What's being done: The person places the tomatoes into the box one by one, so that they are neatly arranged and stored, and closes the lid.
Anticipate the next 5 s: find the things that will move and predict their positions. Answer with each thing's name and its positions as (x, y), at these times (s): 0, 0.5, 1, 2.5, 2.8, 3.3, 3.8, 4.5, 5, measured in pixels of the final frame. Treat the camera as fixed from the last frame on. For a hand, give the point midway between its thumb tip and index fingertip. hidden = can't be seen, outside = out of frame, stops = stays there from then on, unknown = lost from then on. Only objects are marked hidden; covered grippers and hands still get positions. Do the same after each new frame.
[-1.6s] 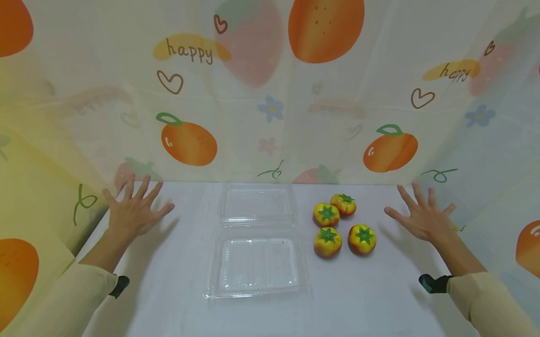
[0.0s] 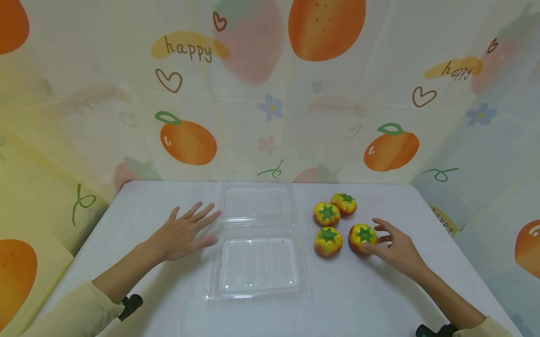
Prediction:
yellow-red tomato: (362, 240) (361, 238) (361, 238) (322, 226) (304, 231) (284, 240) (266, 247) (247, 248) (236, 247)
right hand: (360, 231) (357, 235) (356, 235) (319, 224) (301, 230) (279, 237) (262, 245) (243, 245) (234, 245)

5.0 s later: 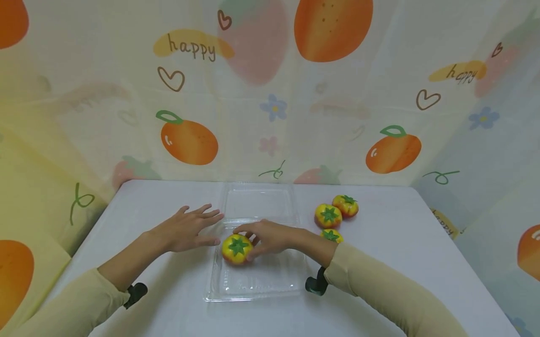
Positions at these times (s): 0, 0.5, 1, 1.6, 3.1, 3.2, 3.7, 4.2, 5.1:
yellow-red tomato: (331, 239) (331, 239) (331, 239) (331, 239) (329, 245) (329, 245) (332, 243) (317, 239) (265, 266)
right hand: (235, 247) (235, 242) (264, 238) (323, 231) (324, 241) (324, 241) (326, 237) (311, 235) (261, 263)

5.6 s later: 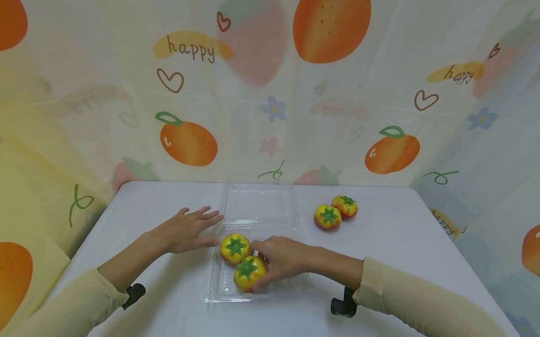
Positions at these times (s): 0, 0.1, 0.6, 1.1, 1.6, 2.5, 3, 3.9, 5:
yellow-red tomato: (250, 273) (248, 274) (241, 276) stops
right hand: (247, 271) (244, 272) (238, 275) (240, 275) (235, 278) (246, 270) (286, 229) (323, 214) (323, 218)

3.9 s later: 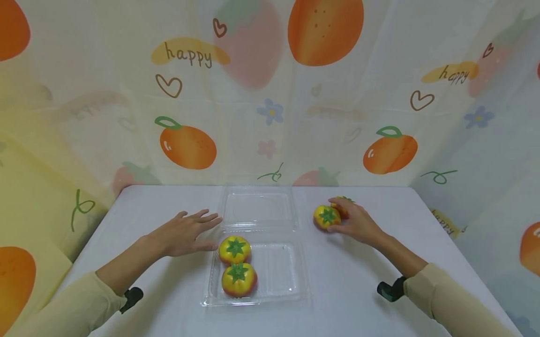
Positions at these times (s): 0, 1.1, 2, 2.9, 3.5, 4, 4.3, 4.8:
yellow-red tomato: (327, 218) (326, 221) (318, 219) (293, 232) (283, 245) stops
right hand: (322, 215) (322, 218) (313, 217) (288, 231) (279, 243) (277, 248) (277, 248) (282, 244)

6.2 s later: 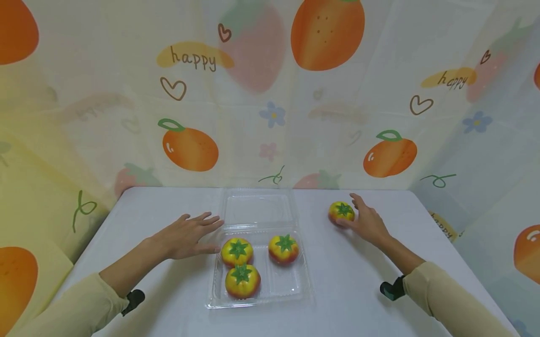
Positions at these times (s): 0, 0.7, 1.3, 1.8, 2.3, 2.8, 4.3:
yellow-red tomato: (341, 213) (342, 214) (340, 216) (337, 227) (328, 241) (326, 230) (290, 271)
right hand: (338, 207) (338, 212) (336, 215) (332, 225) (322, 238) (321, 229) (284, 268)

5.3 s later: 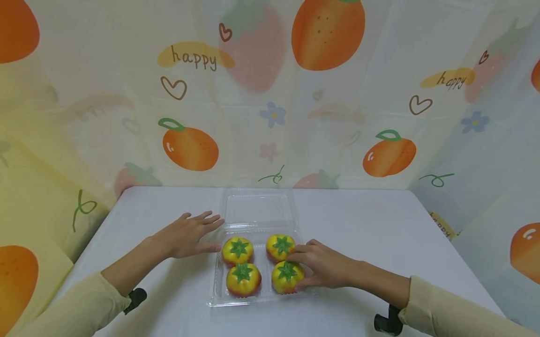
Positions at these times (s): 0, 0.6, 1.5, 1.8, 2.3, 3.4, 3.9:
left hand: (218, 234) (218, 232) (223, 206) (220, 203) (214, 192) (219, 209) (213, 231)
right hand: (284, 275) (288, 252) (285, 202) (287, 200) (295, 187) (310, 207) (316, 231)

